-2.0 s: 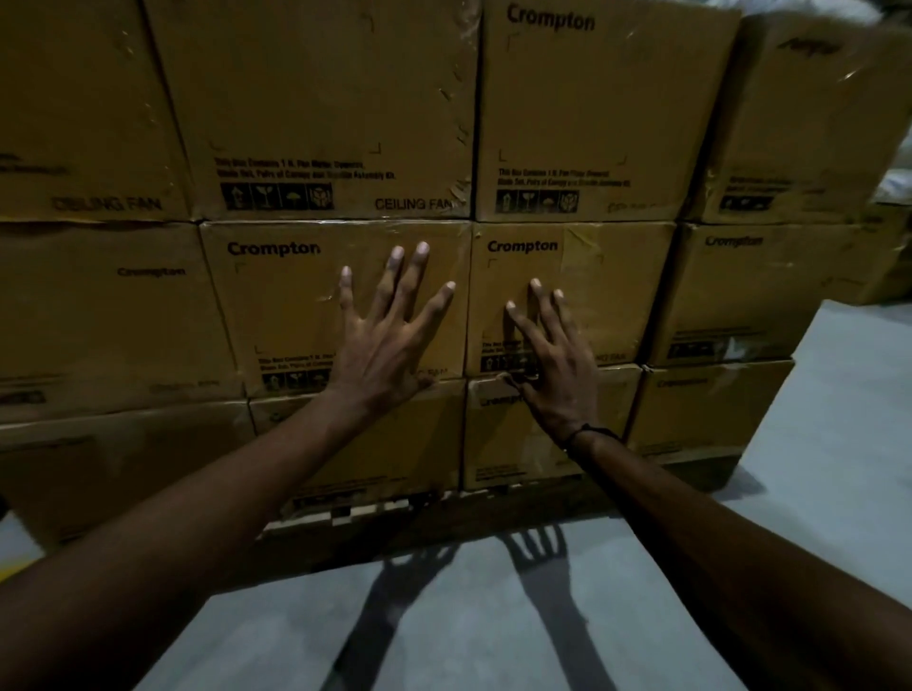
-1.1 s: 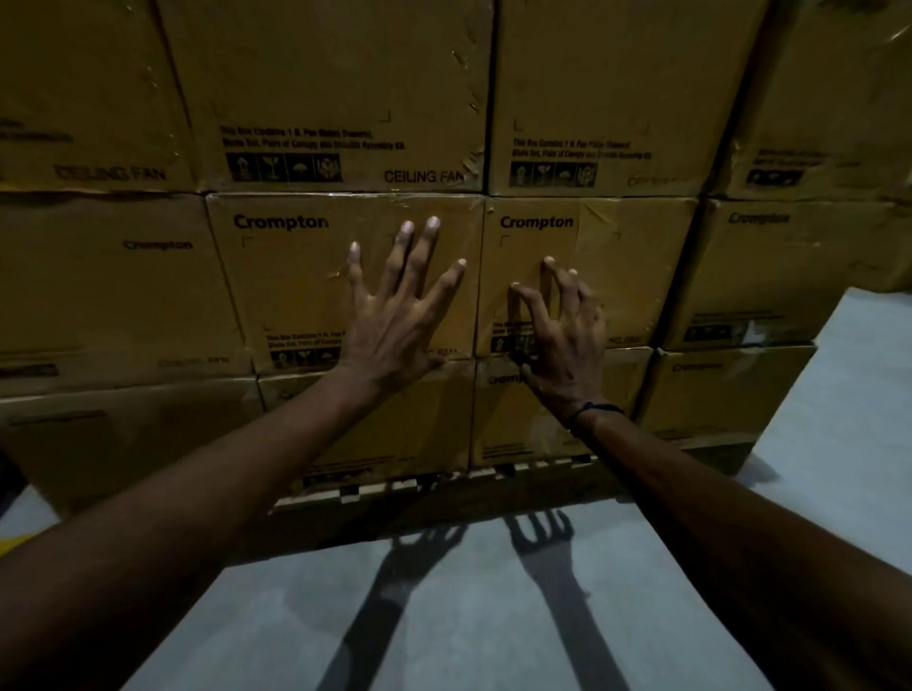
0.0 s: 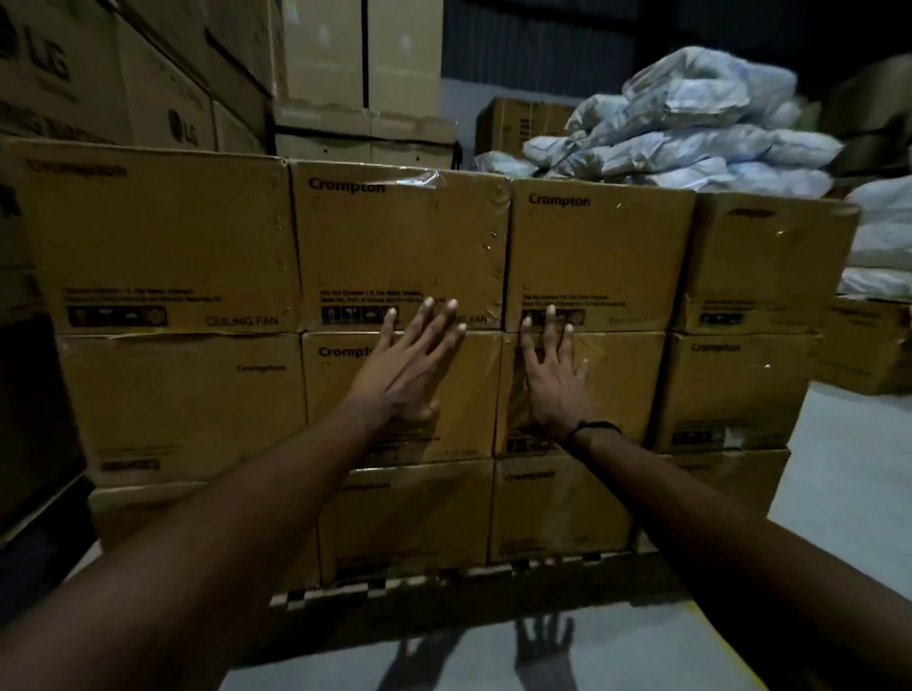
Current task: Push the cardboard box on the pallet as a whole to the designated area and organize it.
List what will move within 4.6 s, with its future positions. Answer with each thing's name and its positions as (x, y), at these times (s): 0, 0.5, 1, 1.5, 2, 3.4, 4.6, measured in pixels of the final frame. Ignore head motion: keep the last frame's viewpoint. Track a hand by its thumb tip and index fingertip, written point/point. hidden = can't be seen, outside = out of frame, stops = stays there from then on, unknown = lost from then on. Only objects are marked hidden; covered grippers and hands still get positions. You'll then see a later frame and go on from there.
brown Crompton ceiling fan box: (765, 265) (765, 265) (765, 265) (765, 265) (767, 265) (744, 260) (720, 258)
left hand: (444, 404)/(460, 319) (445, 419)/(455, 325) (442, 395)/(457, 320) (537, 368)/(551, 309) (627, 365)/(642, 314) (619, 381)/(633, 329) (635, 459)/(627, 373)
right hand: (510, 415)/(530, 319) (530, 403)/(523, 321) (591, 398)/(588, 297) (690, 357)/(701, 271) (710, 340)/(702, 298) (685, 350)/(681, 318) (685, 452)/(695, 376)

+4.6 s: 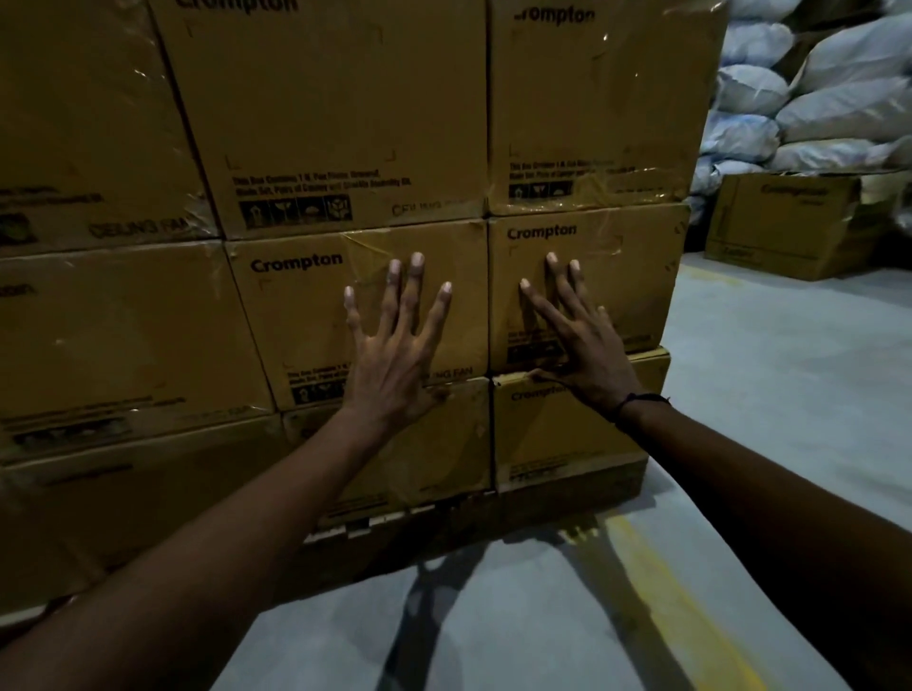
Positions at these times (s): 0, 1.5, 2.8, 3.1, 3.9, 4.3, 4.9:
left hand: (463, 392)/(436, 282) (418, 378)/(414, 268) (69, 464)/(17, 312) (30, 479)/outside (32, 465)/outside (1, 383)/outside (25, 389)/outside
right hand: (531, 375)/(533, 277) (513, 349)/(520, 246) (247, 418)/(231, 272) (233, 439)/(244, 280) (237, 447)/(245, 288) (213, 404)/(241, 237) (218, 393)/(240, 234)

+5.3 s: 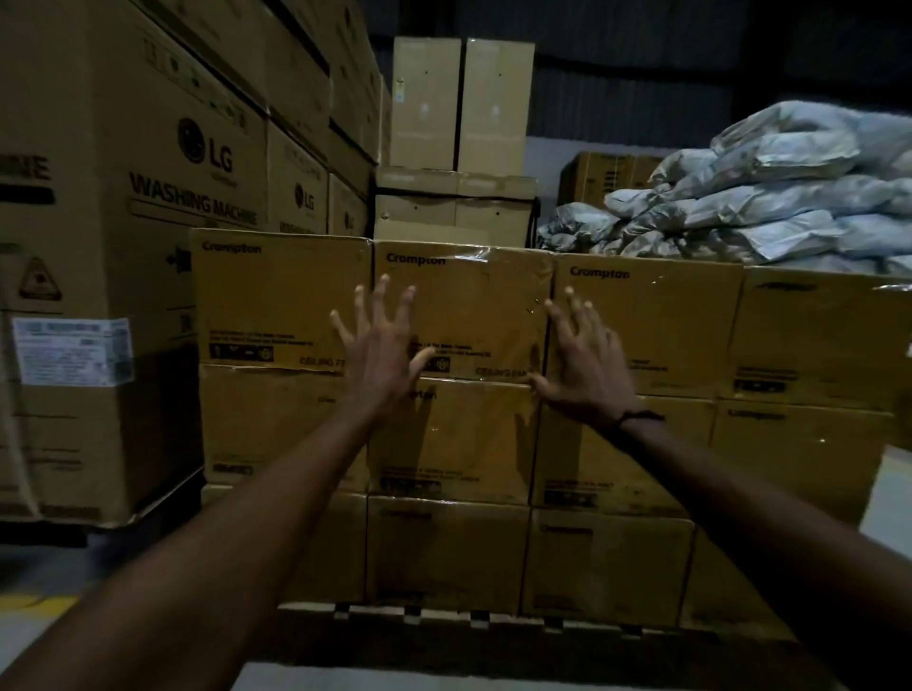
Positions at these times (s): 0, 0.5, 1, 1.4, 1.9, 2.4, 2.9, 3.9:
left hand: (435, 350)/(410, 285) (473, 289)/(476, 231) (419, 280)/(436, 230) (365, 259)/(391, 237) (366, 255)/(392, 247) (380, 245)/(395, 246) (561, 238)/(543, 233) (710, 259)/(712, 266)
right hand: (528, 377)/(551, 298) (542, 281)/(544, 240) (553, 278)/(540, 255) (558, 271)/(540, 258) (559, 270)/(537, 262) (568, 250)/(539, 253) (767, 221)/(702, 215) (756, 251)/(720, 260)

